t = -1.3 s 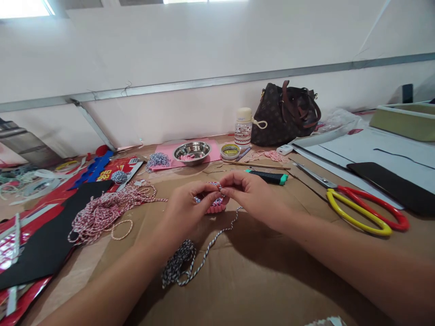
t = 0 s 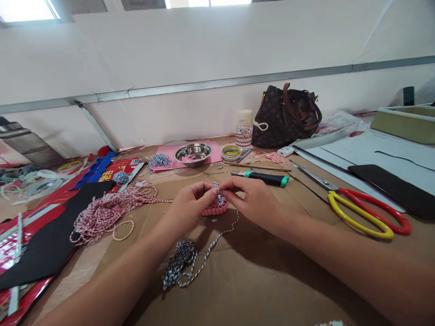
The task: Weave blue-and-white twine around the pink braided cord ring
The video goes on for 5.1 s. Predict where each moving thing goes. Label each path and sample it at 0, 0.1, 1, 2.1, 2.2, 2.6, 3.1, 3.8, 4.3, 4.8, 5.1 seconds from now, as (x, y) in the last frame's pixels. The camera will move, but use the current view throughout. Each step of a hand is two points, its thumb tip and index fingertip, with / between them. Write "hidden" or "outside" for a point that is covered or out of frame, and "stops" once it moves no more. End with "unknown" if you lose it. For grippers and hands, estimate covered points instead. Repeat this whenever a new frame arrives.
pink braided cord ring with blue-and-white weaving: (215, 202) (215, 202) (214, 202) (216, 202) (215, 202) (216, 202) (215, 199) (209, 191) (209, 198) stops
scissors with red and yellow handles: (348, 202) (348, 202) (348, 202) (348, 202) (348, 202) (348, 202) (348, 202) (351, 197) (352, 195) (317, 215) (289, 215)
left hand: (222, 187)/(219, 198) (222, 188)/(220, 197) (220, 193)/(223, 188) (222, 189)/(220, 196) (221, 188)/(220, 197) (225, 194)/(224, 197) (223, 193)/(218, 196) (224, 202)/(226, 197) (218, 194)/(220, 196) (219, 189)/(218, 193) (218, 186)/(217, 189)
right hand: (223, 192)/(217, 194) (224, 193)/(219, 195) (225, 192)/(217, 193) (222, 192)/(221, 194) (223, 193)/(220, 194) (226, 193)/(224, 197) (231, 187)/(230, 188) (296, 193)/(286, 181) (351, 197)/(340, 188) (299, 233)/(300, 196) (276, 231)/(272, 197)

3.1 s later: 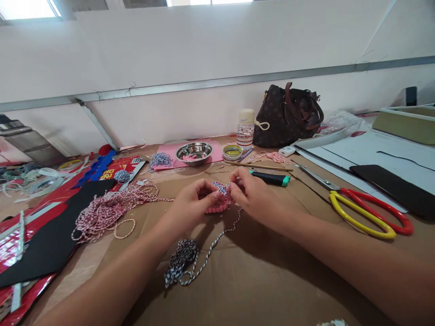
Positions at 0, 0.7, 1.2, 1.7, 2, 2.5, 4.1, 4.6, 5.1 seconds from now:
pink braided cord ring with blue-and-white weaving: (217, 197) (211, 190) (210, 198) (210, 197) (208, 198) stops
scissors with red and yellow handles: (349, 202) (352, 197) (353, 195) (319, 215) (290, 214) (287, 212) hidden (290, 213) (286, 268)
left hand: (224, 192)/(219, 195) (225, 201)/(228, 196) (219, 193)/(221, 195) (220, 188)/(220, 192) (220, 185)/(218, 188) (221, 191)/(220, 186) (228, 196)/(222, 188) (226, 199)/(228, 193) (216, 192)/(221, 191)
right hand: (232, 186)/(232, 187) (298, 192)/(288, 180) (353, 197)/(342, 188) (301, 233)/(302, 195) (277, 230)/(273, 196) (275, 227)/(273, 198) unknown

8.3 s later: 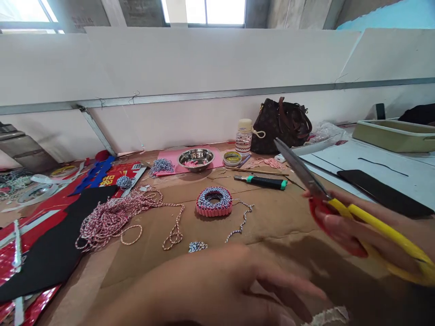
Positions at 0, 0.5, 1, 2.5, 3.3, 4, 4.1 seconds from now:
blue-and-white twine bundle: (196, 248) (196, 248) (201, 261) (204, 194) (211, 191) (165, 162) (160, 161)
scissors with red and yellow handles: (338, 208) (342, 202) (348, 193) stops
left hand: outside/(340, 313) (201, 197)/(200, 201) (200, 257)/(208, 256) (208, 190)/(206, 187) (206, 187)/(205, 183) (166, 161)/(156, 159) (156, 157)/(148, 156)

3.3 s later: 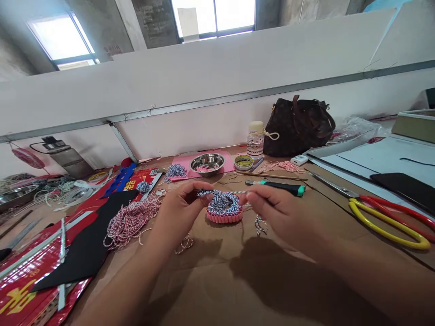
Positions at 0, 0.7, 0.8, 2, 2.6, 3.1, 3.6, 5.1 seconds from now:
blue-and-white twine bundle: (217, 199) (175, 170) (170, 169) (182, 180) (189, 181) (194, 183) (210, 192) (120, 172)
left hand: (214, 194)/(213, 190) (176, 169)/(168, 167) (167, 165)/(160, 165) (177, 176)/(179, 166) (189, 178)/(187, 170) (194, 178)/(194, 171) (209, 185)/(210, 181) (135, 169)/(125, 160)
right hand: (245, 194)/(243, 207) (368, 114)/(367, 128) (384, 110)/(384, 121) (271, 162)/(275, 169) (287, 171)/(285, 174) (266, 164)/(272, 170) (221, 218)/(210, 195) (266, 202)/(262, 204)

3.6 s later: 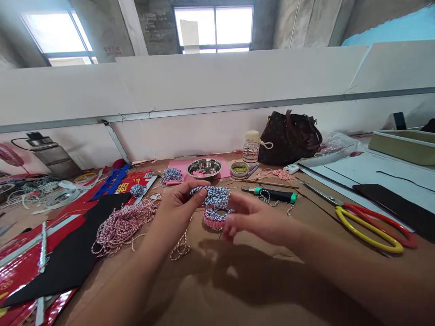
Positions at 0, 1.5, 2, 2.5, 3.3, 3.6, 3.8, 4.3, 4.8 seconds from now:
pink braided cord ring with blue-and-white weaving: (217, 216) (217, 216) (217, 216) (217, 216) (234, 177) (231, 179) (233, 178) (239, 171) (240, 175)
blue-and-white twine bundle: (213, 197) (122, 173) (136, 176) (182, 219) (210, 226) (245, 265) (248, 271) (228, 248) (211, 228)
left hand: (211, 190)/(211, 186) (137, 171)/(128, 161) (142, 158)/(148, 157) (204, 197)/(189, 212) (227, 210)/(221, 198) (260, 231)/(264, 235) (263, 238)/(264, 262) (283, 303)/(280, 319) (221, 200)/(220, 196)
right hand: (223, 223)/(211, 200) (263, 208)/(259, 210) (273, 260)/(272, 264) (235, 207)/(229, 191) (245, 180)/(242, 168) (244, 184)/(241, 170) (245, 183)/(241, 168) (249, 176)/(247, 166) (253, 174)/(244, 160)

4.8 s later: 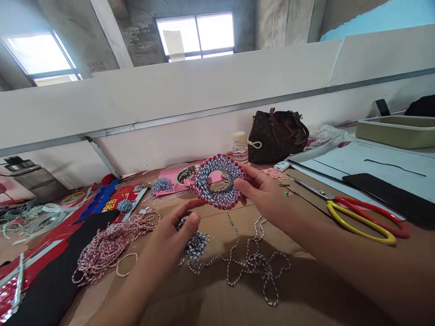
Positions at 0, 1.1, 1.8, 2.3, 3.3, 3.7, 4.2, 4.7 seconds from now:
pink braided cord ring with blue-and-white weaving: (219, 181) (213, 192) (213, 192) (202, 191) (205, 186) (201, 190) (208, 200) (210, 200)
blue-and-white twine bundle: (194, 242) (191, 243) (189, 240) (181, 234) (187, 237) (182, 238) (184, 242) (185, 243)
left hand: (202, 211)/(204, 205) (200, 205)/(194, 224) (196, 202)/(195, 218) (187, 198)/(187, 217) (190, 200)/(193, 212) (184, 196)/(186, 215) (189, 202)/(198, 209) (189, 204)/(198, 211)
right hand: (232, 179)/(225, 164) (229, 184)/(224, 173) (236, 179)/(225, 168) (226, 202)/(216, 192) (219, 200)/(215, 200) (220, 203)/(213, 207) (229, 189)/(235, 196) (234, 177)/(241, 193)

